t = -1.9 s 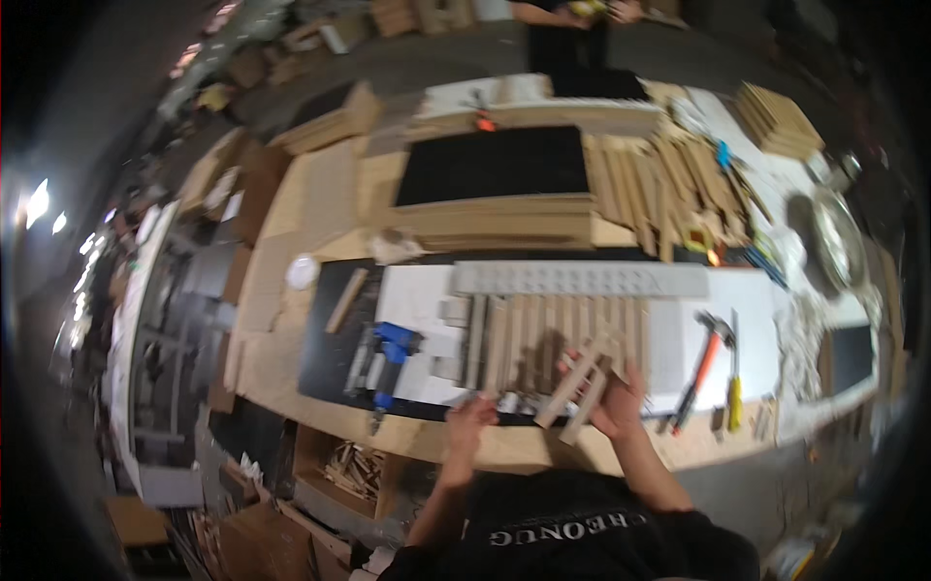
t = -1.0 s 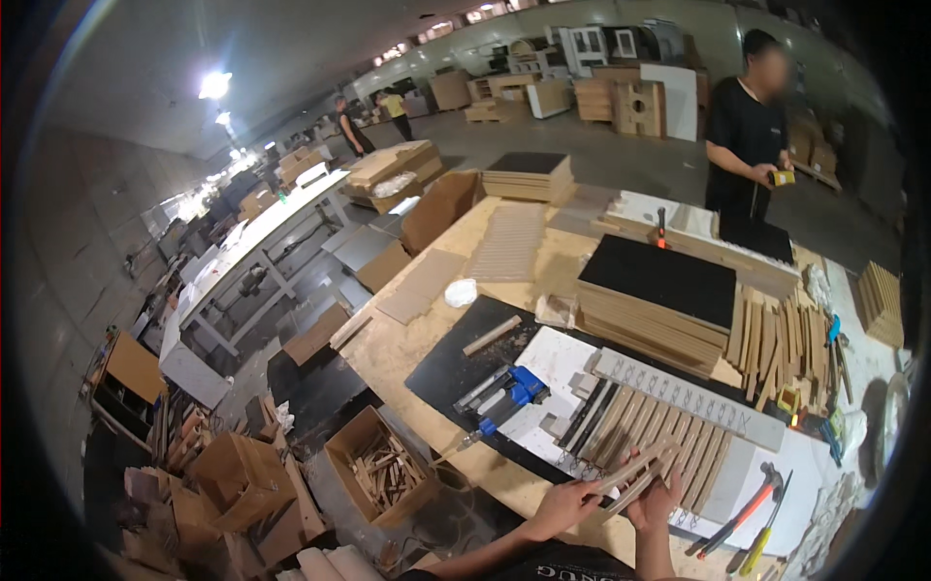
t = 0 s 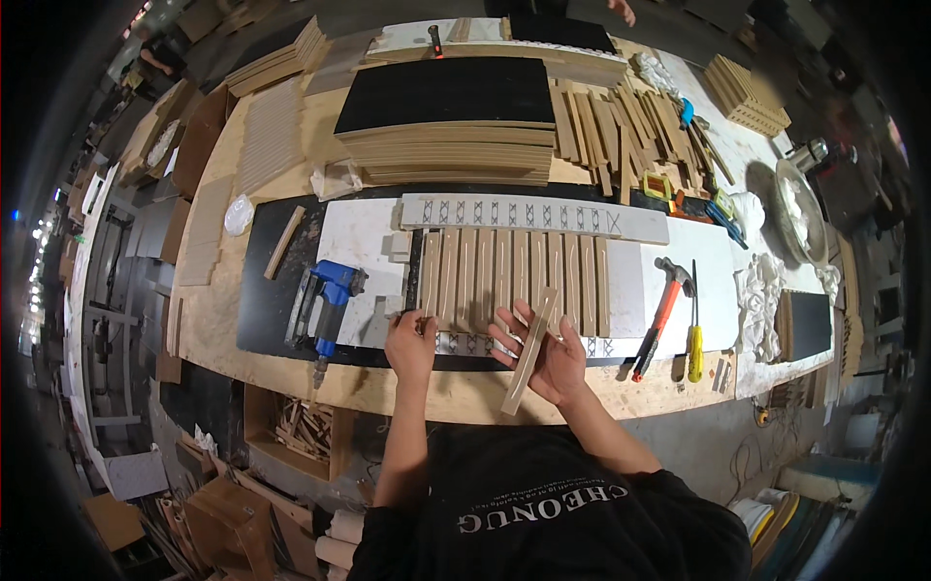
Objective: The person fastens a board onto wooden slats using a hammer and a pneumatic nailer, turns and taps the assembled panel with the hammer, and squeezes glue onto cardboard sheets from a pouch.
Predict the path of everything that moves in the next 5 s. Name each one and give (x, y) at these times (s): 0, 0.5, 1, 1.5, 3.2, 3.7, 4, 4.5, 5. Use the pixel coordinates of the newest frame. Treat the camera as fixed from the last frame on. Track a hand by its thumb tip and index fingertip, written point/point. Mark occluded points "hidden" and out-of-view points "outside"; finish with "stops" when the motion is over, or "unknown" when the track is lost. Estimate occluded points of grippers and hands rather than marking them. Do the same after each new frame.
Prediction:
wooden slat: (524, 348) (524, 328) (410, 308) (411, 293) hidden (404, 275) stops
black rectangular board: (447, 92) (447, 92) (447, 92) (447, 92) (447, 92) (447, 92) (447, 92) (456, 106) (400, 203)
left hand: (432, 323)/(420, 315) (482, 368)/(470, 350) (409, 353)/(399, 345) (410, 348)/(399, 334) (401, 320)/(386, 307) (411, 328)/(389, 330) (379, 305)/(367, 304) (362, 142)/(348, 139) (241, 260)/(261, 234)

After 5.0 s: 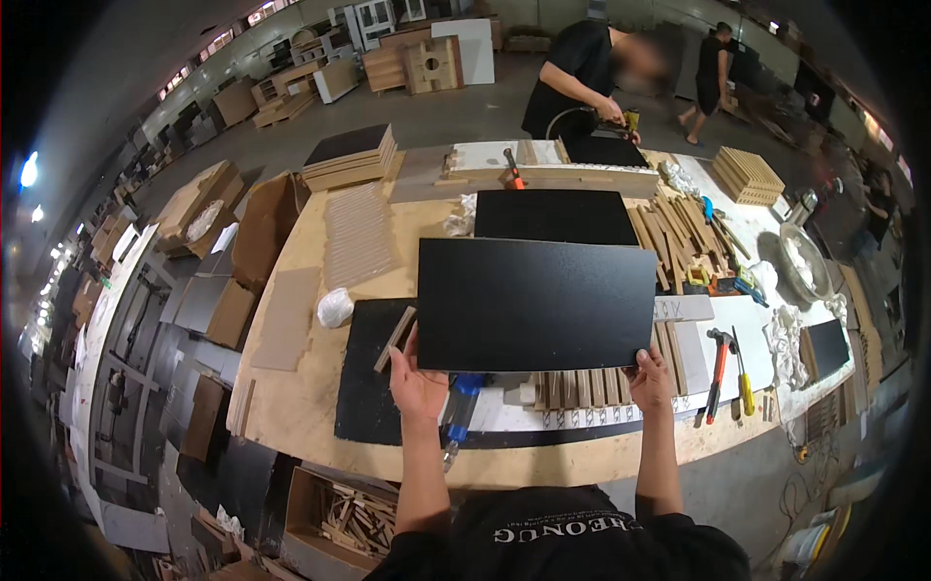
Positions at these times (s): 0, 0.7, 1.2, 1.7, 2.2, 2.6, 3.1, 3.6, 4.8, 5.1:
black rectangular board: (535, 305) (518, 386) (618, 394) (633, 414) (616, 372) (612, 371) (601, 387) (595, 384) (594, 362) (609, 354)
left hand: (395, 346)/(418, 323) (363, 307)/(398, 282) (498, 367)/(524, 383) (542, 415)/(538, 409) (533, 389)/(526, 384) (532, 384)/(525, 375) (518, 402)/(504, 404) (509, 390)/(497, 387) (512, 362)/(503, 357) (563, 384)/(554, 367)
right hand: (639, 352)/(639, 336) (711, 330)/(679, 275) (738, 357)/(726, 361) (715, 388)/(717, 372) (689, 345)/(692, 324) (685, 350)/(690, 333) (677, 365)/(679, 350) (666, 358)/(667, 351) (673, 384)/(677, 372) (670, 397)/(668, 382)

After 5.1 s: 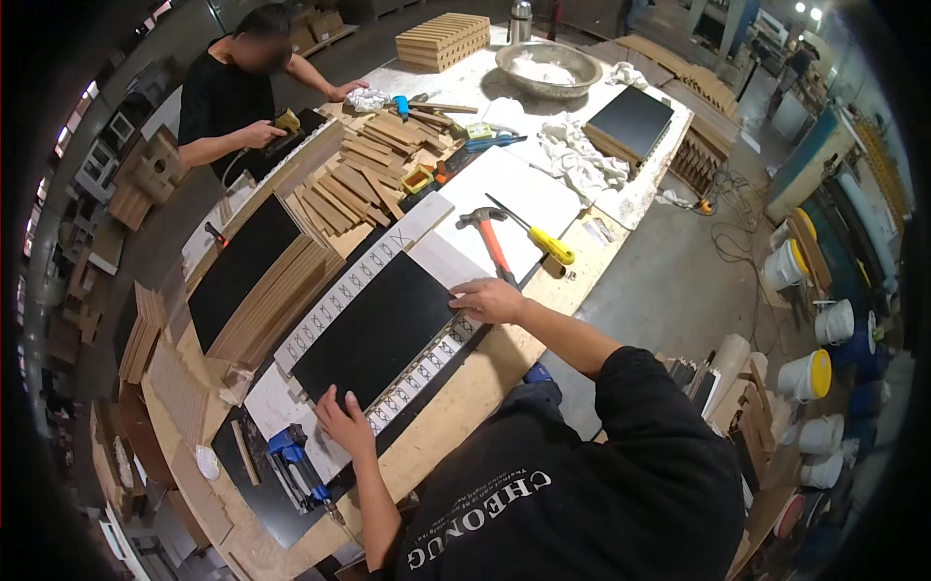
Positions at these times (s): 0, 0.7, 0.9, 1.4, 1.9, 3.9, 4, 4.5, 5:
orange-handled claw hammer: (495, 250) (495, 250) (495, 250) (486, 260) (383, 327) (351, 450) (362, 442) (435, 362) (346, 456)
left hand: (349, 395)/(332, 387) (399, 262)/(360, 252) (386, 253)/(345, 247) (395, 267)/(370, 260) (377, 305)/(374, 303) (359, 444)/(331, 436) (370, 439)/(341, 427) (448, 363)/(428, 339) (352, 451)/(326, 437)
right hand: (470, 313)/(455, 303) (462, 323)/(448, 318) (458, 321)/(448, 318) (488, 280)/(491, 255) (419, 296)/(423, 296) (463, 298)/(468, 296) (463, 300)/(468, 296) (463, 310)/(461, 303) (467, 308)/(461, 295)

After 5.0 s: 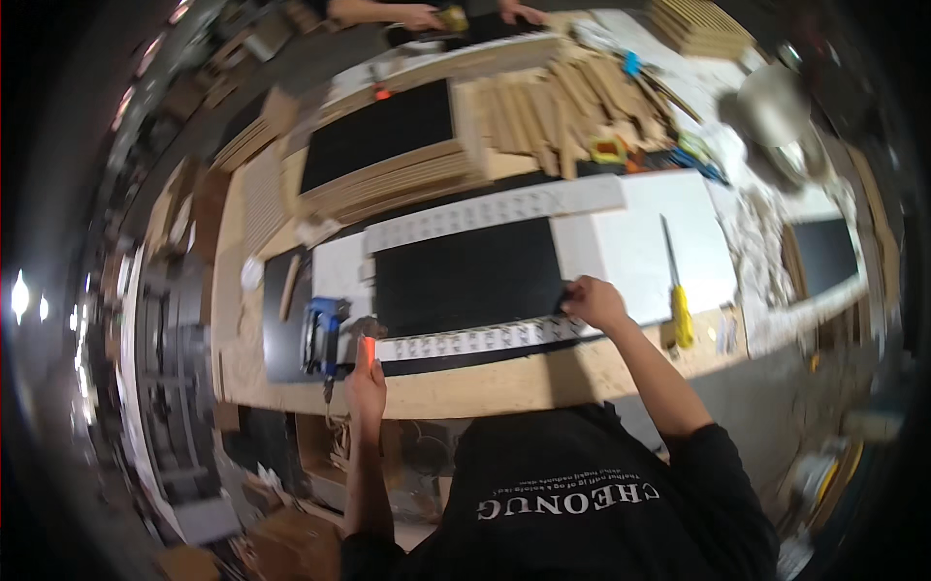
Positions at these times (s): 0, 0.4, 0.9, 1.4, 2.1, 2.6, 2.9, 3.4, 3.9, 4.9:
black rectangular board: (468, 277) (456, 285) (397, 287) (466, 279) (476, 286) (476, 280) (473, 280) (465, 277) (459, 274) (467, 260)
orange-handled claw hammer: (367, 363) (353, 382) (356, 393) (350, 321) (357, 315) stops
left hand: (375, 361)/(361, 336) (367, 378)/(346, 356) (390, 398)/(376, 378) (396, 309)/(392, 300) (390, 308)/(387, 304) (381, 294)/(382, 296) (376, 293)/(375, 300) (373, 296)/(360, 288) (438, 338)/(434, 306) (506, 321)/(510, 296)
right hand: (566, 309)/(570, 292) (420, 339)/(402, 314) (411, 340)/(402, 313) (565, 270)/(589, 244) (580, 277)/(587, 277) (555, 253)/(565, 251) (554, 267)/(564, 261) (556, 306)/(561, 283) (540, 324)/(535, 306) (537, 311)/(529, 294)

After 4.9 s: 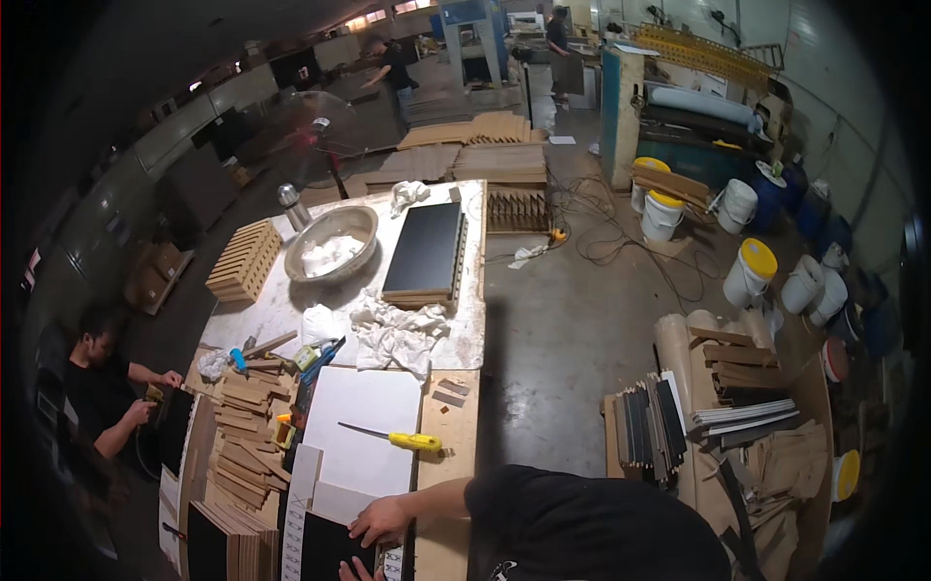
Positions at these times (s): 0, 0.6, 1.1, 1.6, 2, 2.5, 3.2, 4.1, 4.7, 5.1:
black rectangular board: (329, 552) (329, 552) (329, 552) (329, 552) (329, 552) (329, 552) (329, 552) (329, 552) (343, 570) (344, 572)
left hand: (379, 570)/(357, 560) (408, 571)/(378, 576) outside (382, 573)/outside outside/(373, 574) outside outside outside outside outside
right hand: (385, 543)/(367, 545) (384, 546)/(360, 548) (374, 580)/outside (373, 577)/(356, 578) (370, 575)/(359, 577) outside outside outside (352, 494)/(357, 489) (371, 516)/(367, 502)

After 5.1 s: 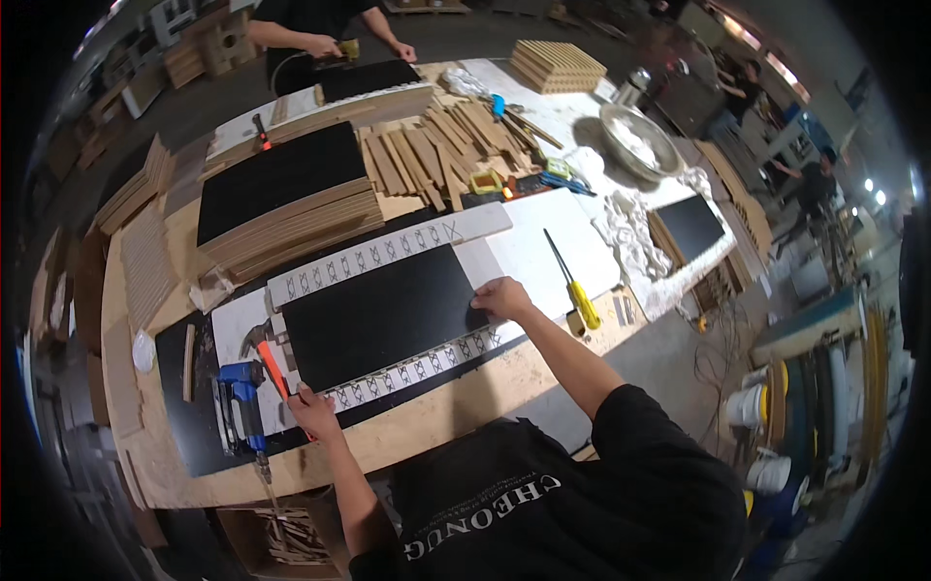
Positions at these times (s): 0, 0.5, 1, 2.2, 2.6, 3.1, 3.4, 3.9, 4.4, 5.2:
orange-handled claw hammer: (275, 375) (275, 375) (275, 375) (275, 375) (275, 375) (275, 375) (275, 375) (275, 375) (274, 371) (234, 343)
blue pneumatic nailer: (242, 405) (242, 405) (242, 405) (242, 405) (236, 407) (275, 407) (343, 401) (406, 413) (377, 413) (223, 381)
left hand: (300, 383)/(310, 393) (312, 402)/(307, 400) (276, 421)/(271, 413) (304, 417)/(279, 400) (264, 418)/(238, 409) (301, 462)/(261, 436) (336, 448)/(293, 420) (277, 473)/(288, 425) (288, 414)/(278, 396) (230, 410)/(222, 396)
right hand: (475, 309)/(480, 297) (478, 339)/(469, 323) (457, 346)/(449, 329) (489, 332)/(490, 315) (481, 329)/(481, 307) (286, 440)/(286, 434) (365, 418)/(353, 415) (427, 413)/(425, 427) (391, 421)/(395, 430) (471, 308)/(490, 277)

